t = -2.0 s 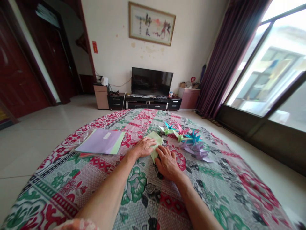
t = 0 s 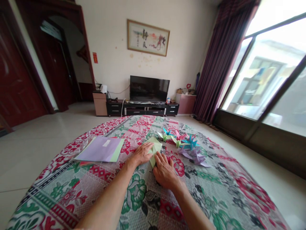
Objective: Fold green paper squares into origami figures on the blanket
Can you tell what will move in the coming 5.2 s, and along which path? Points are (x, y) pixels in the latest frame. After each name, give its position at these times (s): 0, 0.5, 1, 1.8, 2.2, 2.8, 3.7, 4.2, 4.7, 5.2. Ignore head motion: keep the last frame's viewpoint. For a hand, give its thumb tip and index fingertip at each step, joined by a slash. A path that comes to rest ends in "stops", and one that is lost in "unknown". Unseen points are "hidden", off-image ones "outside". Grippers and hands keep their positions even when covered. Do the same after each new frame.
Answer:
left hand: (151, 154)/(154, 144) (151, 152)/(154, 144) (151, 153)/(156, 150) (151, 153)/(156, 149) (152, 153)/(156, 150) (152, 153)/(156, 150) (155, 161)/(157, 149) stops
right hand: (156, 167)/(154, 155) (155, 165)/(153, 156) (157, 160)/(153, 157) (154, 160)/(152, 157) (154, 163)/(152, 157) (154, 164)/(152, 160) (158, 155)/(154, 152) (158, 154)/(157, 148) (158, 153)/(157, 146) (159, 154)/(154, 154)

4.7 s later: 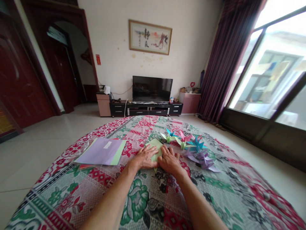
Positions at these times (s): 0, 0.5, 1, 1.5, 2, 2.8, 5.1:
light green folded paper: (156, 150) (157, 150) (157, 151) (156, 150) (156, 150) (156, 149) (151, 147)
left hand: (157, 164)/(159, 152) (158, 163)/(158, 148) (150, 155)/(157, 143) (152, 155)/(155, 152) (151, 157)/(153, 153) (146, 146)/(149, 146) (139, 139)/(142, 143)
right hand: (161, 156)/(160, 148) (163, 157)/(157, 157) (156, 157)/(157, 156) (155, 159)/(154, 157) (154, 163)/(154, 157) (154, 160)/(153, 156) (158, 158)/(155, 158)

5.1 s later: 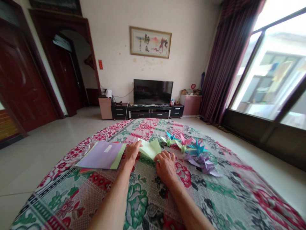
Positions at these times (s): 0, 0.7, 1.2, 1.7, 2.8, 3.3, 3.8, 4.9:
left hand: (139, 142)/(142, 146) (142, 150)/(143, 145) (132, 146)/(137, 143) (140, 154)/(149, 152) unknown
right hand: (158, 162)/(155, 161) (154, 162)/(150, 155) (162, 163)/(156, 164) (158, 162)/(157, 163) (158, 160)/(156, 163) (168, 162)/(164, 165) (163, 162)/(163, 165) (164, 161)/(162, 159)

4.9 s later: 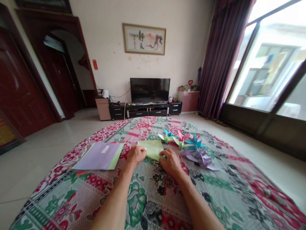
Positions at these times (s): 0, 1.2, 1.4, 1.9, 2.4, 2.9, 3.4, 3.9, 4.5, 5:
left hand: (143, 150)/(145, 152) (142, 152)/(145, 151) (142, 151)/(144, 152) (141, 153)/(144, 151) (140, 152)/(144, 150) (140, 148)/(142, 146) (144, 150)/(143, 147) (145, 150)/(144, 150) (149, 153)/(144, 149) (149, 154)/(144, 149)
right hand: (162, 159)/(159, 156) (161, 159)/(157, 159) (161, 159)/(155, 157) (160, 160)/(155, 159) (158, 159)/(154, 159) (152, 160)/(150, 161) (153, 160)/(149, 159) (164, 163)/(157, 167) (166, 164)/(159, 168) (163, 163)/(158, 168)

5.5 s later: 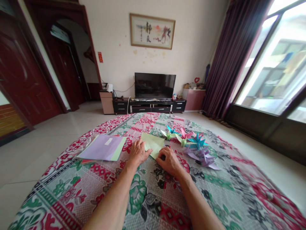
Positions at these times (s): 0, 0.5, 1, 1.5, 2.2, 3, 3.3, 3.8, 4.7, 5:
left hand: (150, 150)/(146, 144) (150, 149)/(145, 142) (151, 149)/(146, 142) (150, 149)/(146, 142) (151, 149)/(146, 143) (149, 148)/(145, 142) (148, 147)/(145, 143) (147, 146)/(145, 143) (142, 143)/(142, 141) (140, 142)/(140, 140)
right hand: (159, 158)/(159, 159) (158, 159)/(155, 158) (155, 157)/(154, 160) (157, 156)/(150, 157) (166, 160)/(157, 163) (156, 158)/(149, 158) (156, 157)/(148, 155) (155, 158)/(146, 153) stops

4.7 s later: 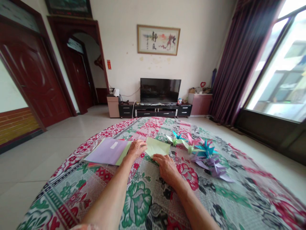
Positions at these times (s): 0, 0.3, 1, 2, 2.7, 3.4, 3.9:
light green folded paper: (157, 148) (156, 148) (156, 148) (157, 151) (159, 154) stops
right hand: (160, 165)/(151, 159) (161, 165)/(151, 160) (161, 165)/(150, 159) (154, 165)/(144, 159) (173, 168)/(163, 158) (169, 159)/(164, 159) (167, 154)/(166, 151)

